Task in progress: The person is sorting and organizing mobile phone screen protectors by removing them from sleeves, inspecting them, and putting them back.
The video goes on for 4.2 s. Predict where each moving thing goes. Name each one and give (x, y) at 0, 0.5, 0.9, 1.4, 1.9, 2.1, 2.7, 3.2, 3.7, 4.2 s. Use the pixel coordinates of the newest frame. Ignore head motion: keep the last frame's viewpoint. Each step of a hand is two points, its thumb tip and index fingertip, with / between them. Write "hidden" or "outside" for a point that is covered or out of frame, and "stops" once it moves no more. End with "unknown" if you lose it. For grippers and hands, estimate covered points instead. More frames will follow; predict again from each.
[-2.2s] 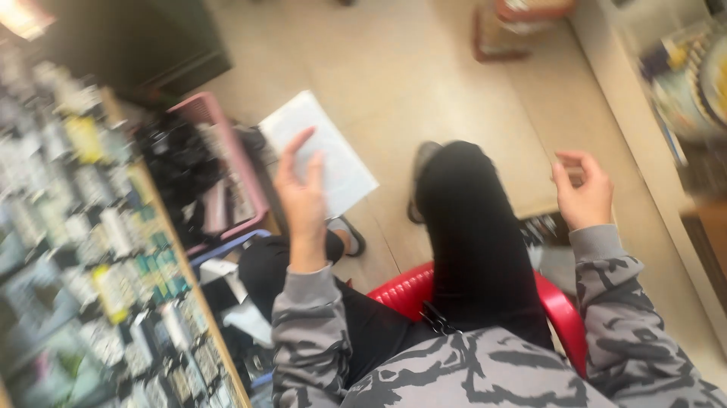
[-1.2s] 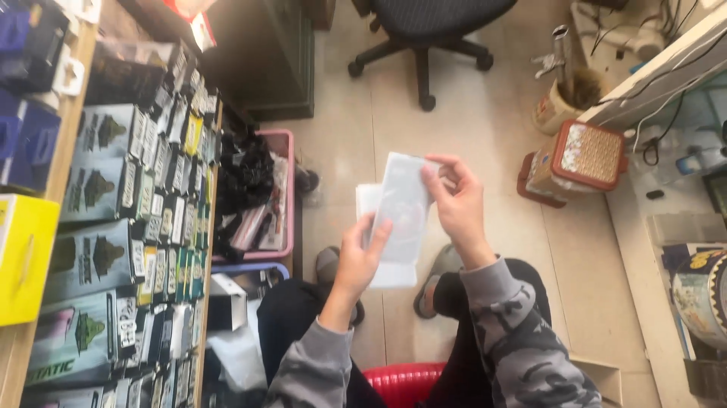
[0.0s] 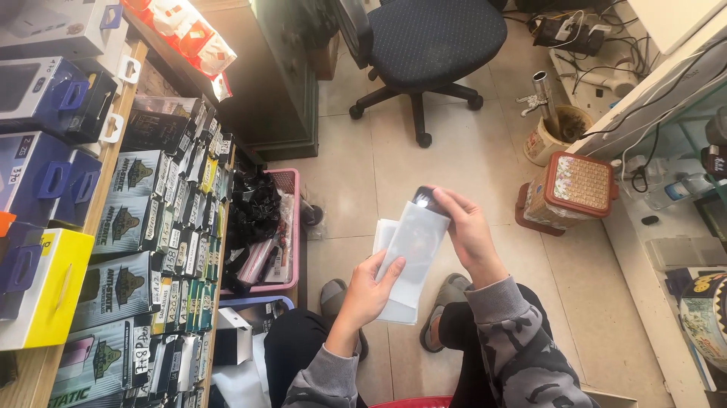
stack of white sleeved screen protectors: (395, 274) (393, 273) (395, 271) (385, 266) (386, 265) (385, 265) (380, 262) (378, 260) (389, 268) (380, 262)
white protective sleeve: (413, 254) (409, 255) (400, 250) (390, 247) (393, 247) (389, 245) (384, 242) (382, 240) (393, 251) (384, 244)
black HD Glass screen protector: (418, 236) (454, 193) (429, 214) (403, 215) (406, 216) (402, 215) (393, 208) (391, 208) (409, 220) (396, 209)
left hand: (405, 257)/(407, 248) (400, 255)/(398, 246) (392, 246)/(401, 249) (384, 241)/(397, 249) (384, 241)/(396, 251) (382, 240)/(395, 250) (372, 237)/(387, 246) (370, 238)/(386, 245) (387, 246)/(398, 252) (373, 239)/(389, 244)
right hand: (435, 193)/(427, 186) (481, 167)/(467, 167) (437, 183)/(429, 197) (405, 217)/(396, 187) (418, 208)/(408, 181) (414, 206)/(404, 175) (417, 211)/(400, 191) (396, 239)/(376, 218) (424, 200)/(416, 169) (394, 240)/(371, 236)

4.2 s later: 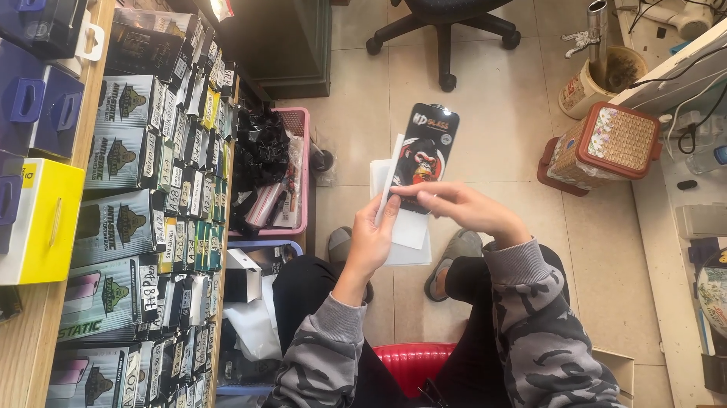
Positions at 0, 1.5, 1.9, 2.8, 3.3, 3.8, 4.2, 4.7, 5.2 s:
white protective sleeve: (406, 196) (404, 195) (412, 201) (422, 233) (423, 240) (421, 239) (416, 236) stops
black HD Glass screen protector: (423, 158) (420, 156) (435, 165) (423, 187) (470, 135) (478, 131) (453, 144) (440, 168) (420, 206)
left hand: (394, 190)/(410, 196) (395, 189)/(411, 198) (406, 194)/(419, 202) (402, 199)/(416, 199) (417, 209)/(424, 209) (413, 207)/(420, 207) (404, 207)/(414, 211) (410, 204)/(419, 213) (403, 203)/(413, 212)
right hand: (419, 193)/(392, 187) (419, 192)/(393, 179) (458, 147)/(454, 114) (423, 179)/(420, 178) (481, 131)/(479, 130) (490, 129)/(486, 128) (456, 143)/(459, 141) (479, 137)/(468, 116) (451, 150)/(437, 154)

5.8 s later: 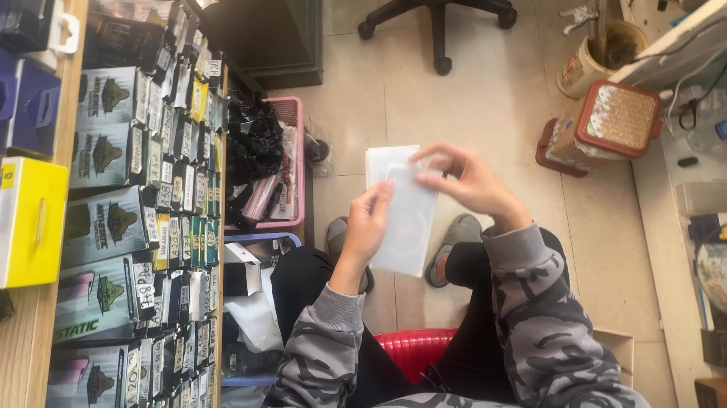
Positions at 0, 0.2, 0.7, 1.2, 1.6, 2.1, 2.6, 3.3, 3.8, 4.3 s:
stack of white sleeved screen protectors: (394, 204) (387, 195) (416, 206) (434, 210) (410, 203) (387, 201) (395, 208) (401, 216) stops
white protective sleeve: (407, 218) (480, 140) (621, 356) (569, 395) hidden hidden hidden hidden hidden hidden
white protective sleeve: hidden hidden (416, 206) (434, 210) (410, 203) (396, 199) (423, 177) (420, 184) (422, 187) (405, 177)
left hand: (389, 182)/(406, 185) (374, 183)/(396, 181) (401, 197)/(421, 191) (424, 197)/(437, 196) (406, 199)/(414, 182) (397, 195)/(397, 175) (405, 192)/(395, 169) (415, 199)/(414, 202) (409, 196)/(412, 196) (397, 185)/(407, 197)
right hand: (421, 177)/(414, 157) (532, 126)/(546, 108) (644, 368)/(651, 372) outside (621, 326)/(625, 320) (419, 138)/(422, 119) (448, 136)/(446, 129) (446, 136)/(446, 138) (480, 110)/(474, 109) (473, 113)/(483, 93)

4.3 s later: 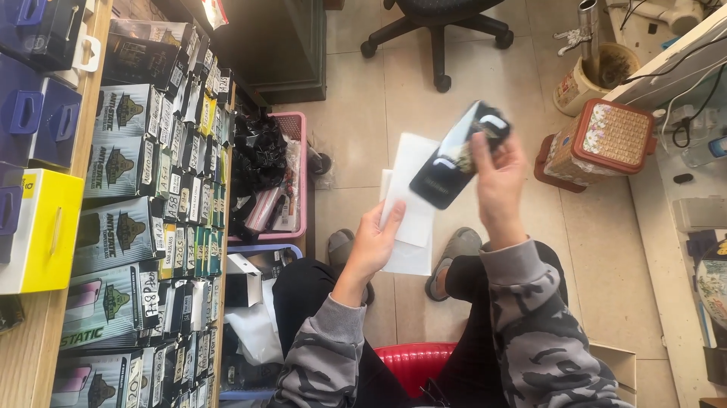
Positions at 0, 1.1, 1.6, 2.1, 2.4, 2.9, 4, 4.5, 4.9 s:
stack of white sleeved screen protectors: (406, 224) (395, 218) (394, 219) (399, 220) (392, 214) (401, 217) (387, 214) (387, 213) (398, 220)
white protective sleeve: (410, 190) (399, 185) (397, 185) (405, 189) (394, 182) (407, 186) (388, 183) (388, 180) (404, 189)
black and gold Super Glass screen protector: (460, 155) (421, 156) (418, 156) (426, 163) (413, 153) (430, 159) (406, 153) (406, 149) (424, 163)
left hand: (402, 198)/(412, 210) (392, 194)/(402, 200) (390, 196)/(400, 200) (398, 199)/(406, 209) (387, 193)/(399, 198) (401, 194)/(409, 206) (383, 189)/(394, 199) (382, 192)/(392, 199) (397, 206)/(402, 202)
right hand: (474, 131)/(484, 113) (418, 176)/(394, 161) (409, 190)/(386, 176) (451, 149)/(454, 113) (408, 191)/(387, 170) (443, 151)/(440, 116) (413, 178)/(393, 152) (421, 178)/(399, 179) (441, 154)/(445, 117)

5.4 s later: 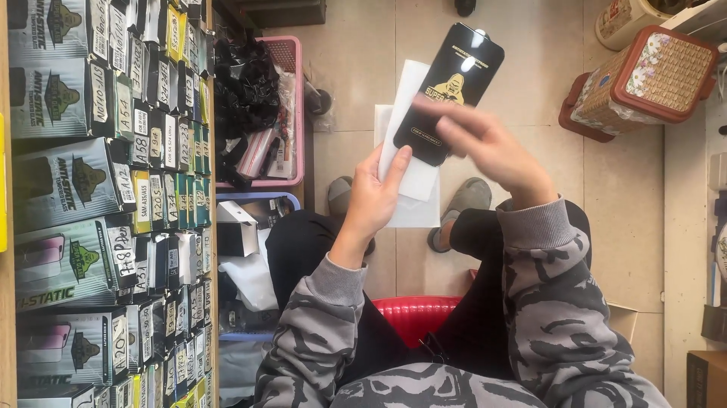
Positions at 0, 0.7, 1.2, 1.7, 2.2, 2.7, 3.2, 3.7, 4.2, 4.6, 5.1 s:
stack of white sleeved screen protectors: (407, 170) (403, 169) (408, 169) (401, 165) (411, 172) (410, 172) (409, 171) (406, 170) (419, 169) (444, 179) (431, 177)
white protective sleeve: (416, 130) (410, 130) (414, 129) (417, 169) (426, 188) (425, 187) (420, 185) (429, 170) (693, 244) (580, 356) (568, 359)
black and gold Super Glass screen protector: (449, 95) (442, 90) (450, 92) (435, 129) (511, 62) (468, 91) (430, 142) hidden hidden hidden hidden
white protective sleeve: hidden hidden hidden hidden hidden hidden hidden hidden (419, 169) (444, 179) (432, 178)
left hand: (406, 151)/(411, 163) (402, 143)/(415, 150) (407, 152)/(416, 152) (392, 141)/(410, 149) (419, 159)/(425, 159) (412, 152)/(411, 171) (409, 151)/(412, 164) (397, 148)/(416, 149) (408, 150)/(432, 151) (435, 162)/(455, 164) (425, 169)/(441, 154)
right hand: (442, 125)/(417, 104) (418, 156)/(391, 138) (485, 78)/(513, 34) (444, 118)/(434, 96) (527, 63)/(547, 31) (472, 93)/(472, 62) (473, 90)/(454, 83) (458, 124)/(456, 97) outside (609, 366)/(612, 370) (614, 363)/(618, 362)

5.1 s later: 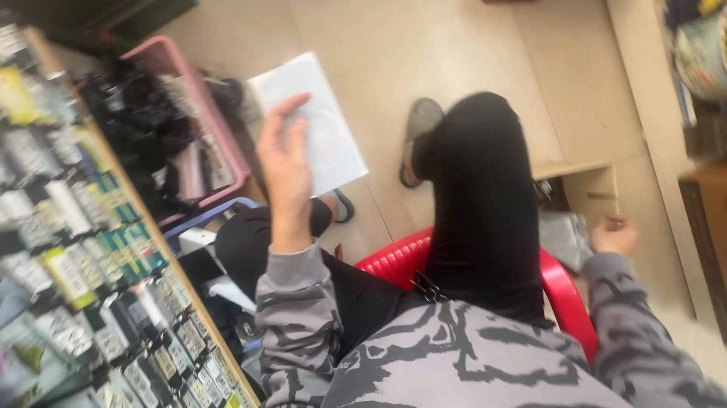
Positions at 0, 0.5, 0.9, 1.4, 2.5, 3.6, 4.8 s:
stack of white sleeved screen protectors: (309, 127) (270, 131) (260, 137) (280, 139) (285, 141) (269, 135) (270, 135)
white protective sleeve: (311, 128) (281, 128) (279, 137) (285, 99) (293, 100) (261, 103) (268, 102)
black HD Glass screen protector: hidden hidden hidden hidden (302, 36) (262, 47) (273, 44)
left hand: (299, 122)/(305, 98) (273, 119)/(259, 93) (271, 118)/(237, 83) (280, 107)/(276, 91) (285, 113)/(288, 100) (246, 103)/(263, 94) (252, 107)/(268, 94)
right hand: (603, 218)/(606, 216) (331, 26)/outside (273, 44)/(266, 23) (290, 16)/(286, 16) outside (260, 37)/outside (269, 50)/(242, 36)

